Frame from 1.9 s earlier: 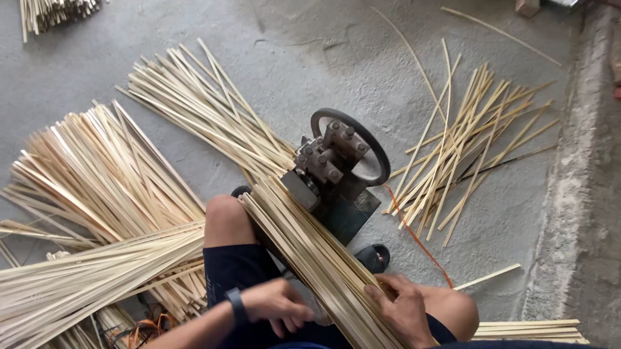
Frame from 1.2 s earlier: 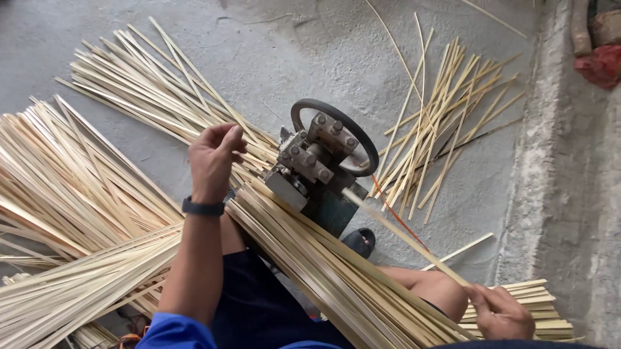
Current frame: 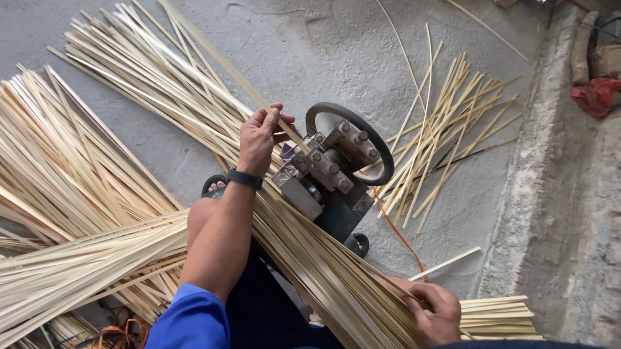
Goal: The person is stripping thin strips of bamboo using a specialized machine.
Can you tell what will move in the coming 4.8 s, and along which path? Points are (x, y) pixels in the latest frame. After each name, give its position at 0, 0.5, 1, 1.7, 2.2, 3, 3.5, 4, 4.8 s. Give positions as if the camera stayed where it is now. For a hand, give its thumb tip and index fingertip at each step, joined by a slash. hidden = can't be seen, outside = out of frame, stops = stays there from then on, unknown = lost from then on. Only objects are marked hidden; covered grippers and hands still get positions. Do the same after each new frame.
thin bamboo strip: (238, 80) (213, 68) (235, 66) hidden hidden hidden hidden hidden hidden
thin bamboo strip: hidden (397, 283) (424, 268) (294, 143) (254, 114) hidden hidden hidden hidden
thin bamboo strip: hidden hidden hidden (400, 289) (425, 269) (299, 139) (230, 84) hidden hidden
thin bamboo strip: hidden hidden hidden hidden hidden hidden (413, 287) (418, 267) (246, 93)
bunch of shaved bamboo strips: hidden hidden hidden (254, 76) (225, 72) (255, 80) (233, 76) (237, 85) (246, 85)
left hand: (274, 110)/(282, 105) (247, 102)/(256, 94) (259, 103)/(269, 106) (273, 108)/(283, 112) (252, 100)/(263, 105) (273, 107)/(280, 111) (254, 99)/(265, 101) (256, 100)/(261, 113) (267, 103)/(273, 109)
right hand: (407, 298)/(410, 292) (412, 307)/(418, 293) (438, 280)/(444, 272) (411, 309)/(415, 296) (428, 276)/(430, 263) (380, 284)/(379, 279) (430, 309)/(432, 295) (420, 277)/(427, 264) (445, 315)/(445, 309)

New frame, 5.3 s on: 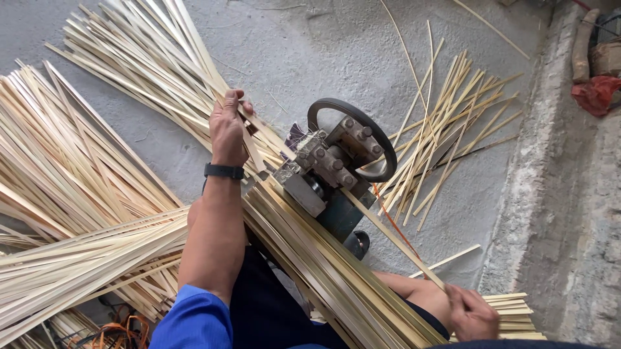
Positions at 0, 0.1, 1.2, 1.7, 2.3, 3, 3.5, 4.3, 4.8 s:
thin bamboo strip: (422, 267) (421, 265) (236, 82) hidden hidden hidden hidden hidden hidden
thin bamboo strip: hidden hidden hidden hidden (389, 230) (259, 96) (233, 97) hidden hidden
thin bamboo strip: hidden hidden hidden hidden hidden hidden (400, 249) (294, 146) (227, 77)
bunch of shaved bamboo strips: (212, 78) (212, 77) (244, 85) (223, 79) (237, 81) (246, 80) (225, 85) (242, 80) (237, 80)
left hand: (230, 90)/(242, 94) (230, 90)/(242, 93) (262, 98)/(266, 105) (237, 91)/(250, 98) (274, 107)/(261, 98) (266, 98)/(270, 97) (243, 93)/(252, 94) (263, 99)/(265, 100) (257, 96)/(260, 95)
right hand: (451, 288)/(452, 282) (442, 281)/(443, 274) (392, 306)/(394, 299) unknown

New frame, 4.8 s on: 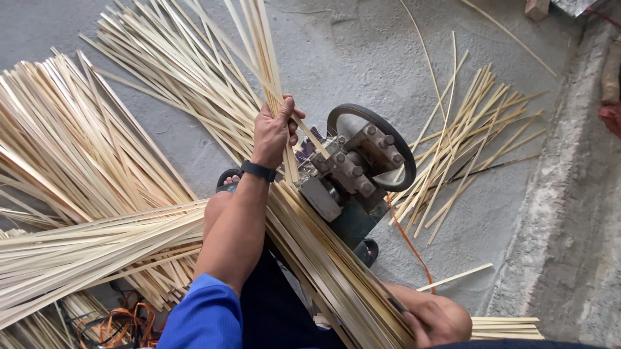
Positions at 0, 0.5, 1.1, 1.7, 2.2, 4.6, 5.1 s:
thin bamboo strip: hidden (430, 275) (377, 216) (284, 107) hidden hidden hidden
bunch of shaved bamboo strips: (271, 82) (245, 84) (264, 86) (265, 88) (218, 70) hidden hidden
thin bamboo strip: hidden hidden hidden hidden hidden (118, 194) (188, 192)
left hand: (289, 99)/(291, 99) (258, 89)/(264, 92) (301, 114)/(286, 113) (302, 108)/(292, 110) (254, 97)/(241, 90) outside (272, 278)/(280, 263)
right hand: (416, 304)/(417, 297) (473, 340)/(477, 333) (438, 292)/(445, 281) (424, 306)/(427, 300) (383, 307)/(385, 296) (392, 266)/(388, 271) (315, 315)/(318, 311)

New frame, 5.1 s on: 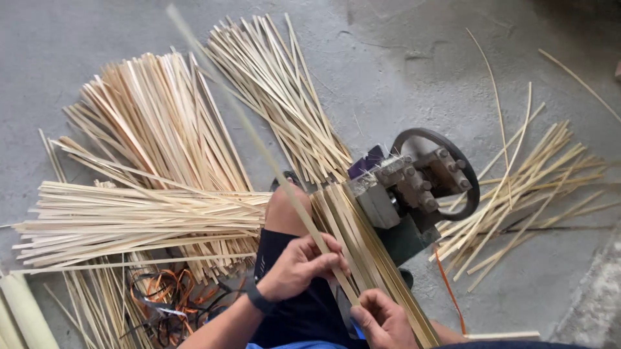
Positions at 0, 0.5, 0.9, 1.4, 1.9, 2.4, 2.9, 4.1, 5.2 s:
thin bamboo strip: (277, 170) (305, 184) (300, 163) hidden hidden hidden hidden hidden hidden
thin bamboo strip: hidden hidden hidden hidden hidden (473, 326) (386, 179) (344, 110) (332, 101)
thin bamboo strip: hidden hidden hidden hidden hidden hidden hidden (437, 271) (338, 120)
left hand: (331, 252)/(339, 243) (330, 225)/(330, 210) (313, 183)/(314, 165) (320, 128)/(305, 121) (343, 145)/(337, 137) (362, 134)/(359, 129) (368, 134)/(373, 132) (362, 127)/(362, 134) (340, 117)/(352, 123)
right hand: (354, 311)/(358, 310) (365, 293)/(360, 290) (477, 310)/(491, 304) (427, 327)/(429, 320) unknown

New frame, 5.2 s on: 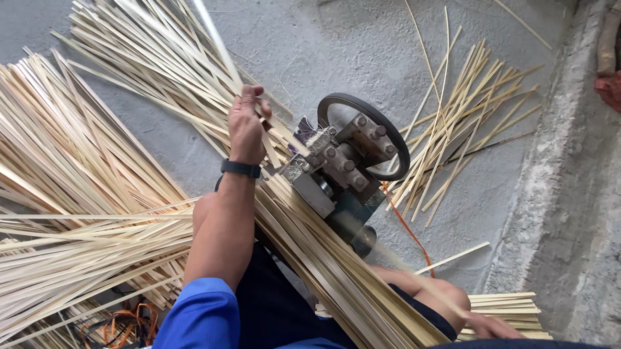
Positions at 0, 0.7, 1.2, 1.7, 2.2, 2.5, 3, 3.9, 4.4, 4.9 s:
thin bamboo strip: (422, 281) (379, 214) (285, 112) hidden hidden hidden hidden hidden hidden hidden
thin bamboo strip: hidden hidden hidden (426, 263) (350, 183) (301, 130) (256, 98) hidden hidden hidden
thin bamboo strip: hidden hidden hidden hidden hidden hidden (421, 279) (318, 147) (253, 76) hidden
bunch of shaved bamboo strips: hidden (254, 82) (268, 83) (243, 83) (260, 83) (264, 83) (241, 79) (263, 79) (265, 81) (242, 80)
left hand: (247, 88)/(265, 92) (274, 92)/(279, 102) (278, 96)/(289, 102) (254, 88)/(270, 94) (277, 91)/(281, 102) (279, 91)/(284, 103) (251, 82)/(267, 91) (280, 92)/(285, 100) (280, 91)/(285, 98) (254, 85)/(266, 88)
right hand: (461, 314)/(459, 307) (403, 277)/(410, 264) (414, 285)/(414, 283) (443, 273)/(445, 271) (389, 274)/(391, 264) (386, 284)/(389, 282) (462, 300)/(467, 306) (390, 286)/(392, 279) (399, 291)/(401, 282) (408, 295)/(406, 287)

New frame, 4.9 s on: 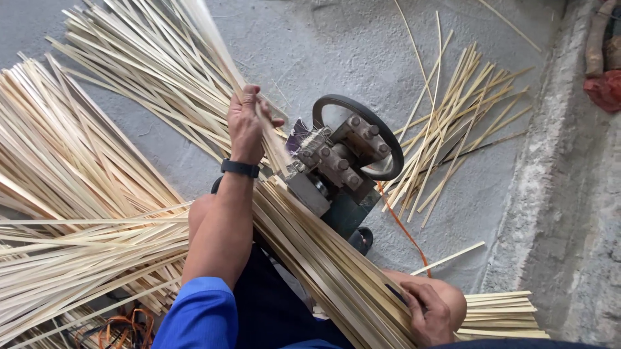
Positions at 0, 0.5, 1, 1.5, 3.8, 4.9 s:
thin bamboo strip: hidden hidden (424, 269) (392, 230) hidden hidden
thin bamboo strip: hidden hidden hidden hidden (427, 257) (251, 96)
left hand: (250, 88)/(262, 90) (254, 88)/(263, 91) (257, 89)/(268, 91) (276, 99)/(276, 103) (242, 87)/(254, 92) (274, 98)/(271, 102)
right hand: (406, 294)/(403, 287) (402, 293)/(404, 288) (466, 307)/(468, 306) (426, 271)/(432, 261) (479, 305)/(481, 307) (392, 279)/(396, 270)

